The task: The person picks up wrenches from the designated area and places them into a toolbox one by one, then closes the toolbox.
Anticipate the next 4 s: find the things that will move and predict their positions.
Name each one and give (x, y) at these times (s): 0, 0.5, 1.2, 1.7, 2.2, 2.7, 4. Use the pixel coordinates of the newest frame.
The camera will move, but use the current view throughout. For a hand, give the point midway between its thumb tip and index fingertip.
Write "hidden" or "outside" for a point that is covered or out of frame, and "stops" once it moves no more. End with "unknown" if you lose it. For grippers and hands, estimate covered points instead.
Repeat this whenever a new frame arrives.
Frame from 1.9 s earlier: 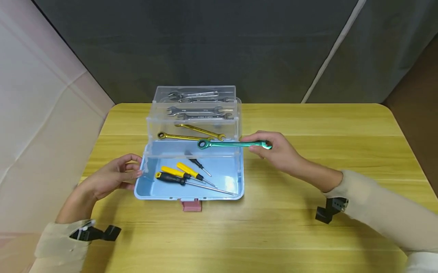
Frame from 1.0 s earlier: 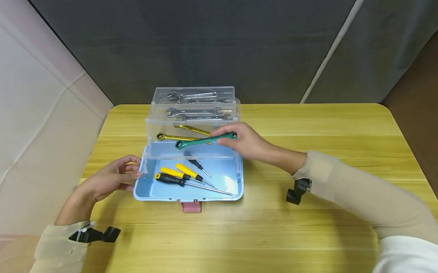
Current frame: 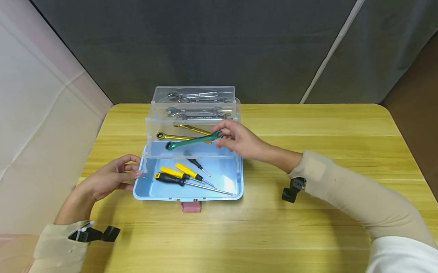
left hand: (134, 170) (134, 170) (134, 170) (133, 170) (126, 137) (139, 121) (147, 127)
right hand: (205, 137) (206, 145) (209, 150) (212, 139) (237, 103) (231, 115) (225, 121)

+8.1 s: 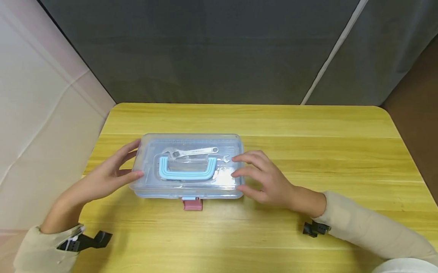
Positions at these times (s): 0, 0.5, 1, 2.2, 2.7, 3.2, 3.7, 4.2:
right hand: (224, 182) (205, 220) (196, 216) (174, 208) (179, 205) (183, 210) (185, 210) (182, 204)

